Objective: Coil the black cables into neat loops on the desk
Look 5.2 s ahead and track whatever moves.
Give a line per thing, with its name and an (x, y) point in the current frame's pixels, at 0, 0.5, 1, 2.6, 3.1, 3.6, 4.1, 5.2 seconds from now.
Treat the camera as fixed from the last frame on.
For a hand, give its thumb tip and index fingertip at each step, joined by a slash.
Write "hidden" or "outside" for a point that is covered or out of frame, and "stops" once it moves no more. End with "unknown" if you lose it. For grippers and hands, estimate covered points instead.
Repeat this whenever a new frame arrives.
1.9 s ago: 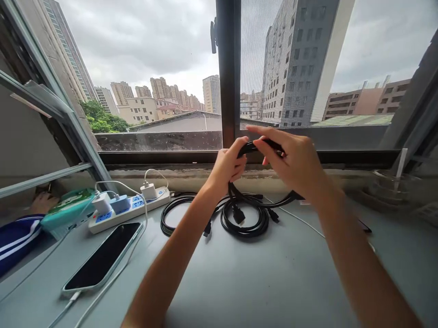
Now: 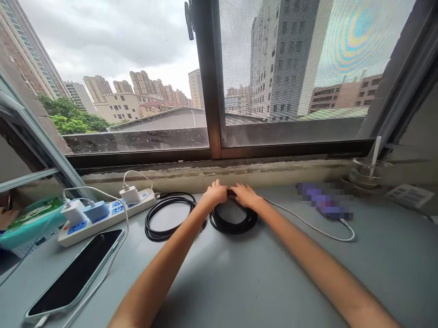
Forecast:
black HDMI cable: (170, 217) (170, 217) (167, 217) (244, 152) (245, 156) (253, 133) (237, 160) hidden
left hand: (230, 198)/(227, 192) (202, 203)/(192, 210) (201, 206)/(198, 207) (280, 175)/(274, 164) (285, 186)/(272, 184) (221, 140)/(246, 158) (206, 136)/(231, 145) (231, 124)/(259, 136)
right hand: (231, 199)/(231, 192) (230, 199)/(230, 193) (231, 199)/(231, 194) (255, 120)/(248, 130) (245, 136)/(250, 133) (251, 138)/(262, 129) (248, 156)/(255, 166) (254, 143)/(258, 153)

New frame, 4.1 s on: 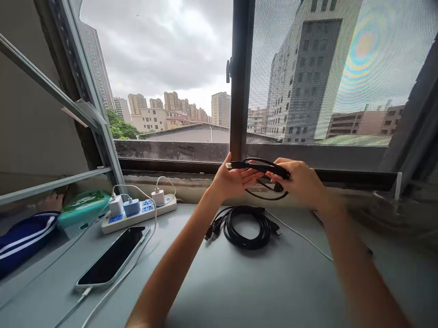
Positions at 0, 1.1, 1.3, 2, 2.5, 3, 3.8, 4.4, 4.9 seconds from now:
black HDMI cable: (266, 177) (259, 178) (268, 174) (265, 188) (249, 168) (242, 150) (255, 163) (252, 150) (250, 165)
left hand: (233, 154)/(254, 163) (261, 150)/(282, 160) (256, 147)/(273, 164) (272, 155)/(284, 176) (212, 124)/(216, 135) (130, 129)/(147, 125) (150, 122)/(177, 145) (137, 127)/(171, 151) (131, 123)/(182, 165)
right hand: (269, 174)/(274, 184) (278, 165)/(279, 173) (301, 141)/(291, 148) (277, 175)/(269, 164) (330, 141)/(324, 149) (391, 146)/(373, 147) (348, 161)/(334, 163) unknown

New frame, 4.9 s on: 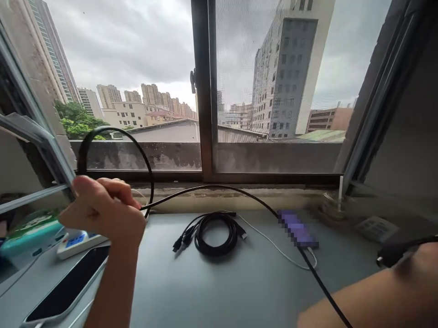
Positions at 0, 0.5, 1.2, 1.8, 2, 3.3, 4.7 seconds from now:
black HDMI cable: (211, 189) (237, 255) (190, 327) (218, 284) (237, 277) (214, 226) (230, 213)
left hand: (62, 178)/(131, 205) outside outside (258, 320)/outside (255, 287)/(246, 316) (207, 198)/(186, 223) (205, 193)/(211, 207)

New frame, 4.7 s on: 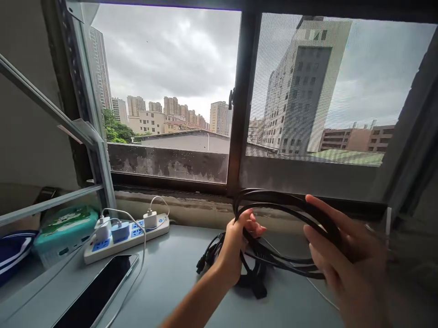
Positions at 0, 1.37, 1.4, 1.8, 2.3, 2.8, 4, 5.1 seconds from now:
black HDMI cable: (286, 233) (288, 243) (287, 241) (253, 214) (259, 223) (258, 226) (254, 213) (257, 206)
right hand: (299, 221)/(299, 200) (301, 260)/(289, 254) (302, 250)/(290, 247) (262, 208)/(270, 191) (269, 203)/(267, 196) (272, 206)/(267, 202) (265, 208)/(258, 221) (284, 200)/(279, 214)

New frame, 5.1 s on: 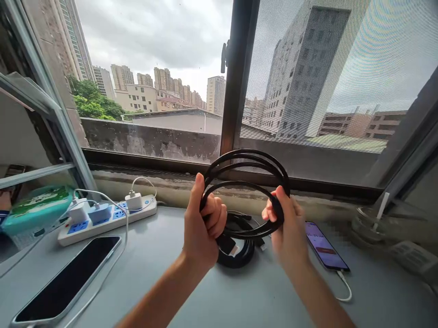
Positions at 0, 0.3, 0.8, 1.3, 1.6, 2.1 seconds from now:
black HDMI cable: (245, 193) (247, 193) (246, 204) (233, 236) stops
left hand: (200, 174)/(197, 218) (206, 175)/(202, 213) (224, 172)/(211, 199) (221, 220)/(223, 214) (223, 226)/(221, 213) (225, 224)/(224, 209)
right hand: (277, 187)/(270, 202) (272, 194)/(270, 209) (259, 197)/(267, 167) (247, 219)/(239, 210) (244, 220)/(238, 215) (240, 222)/(236, 214)

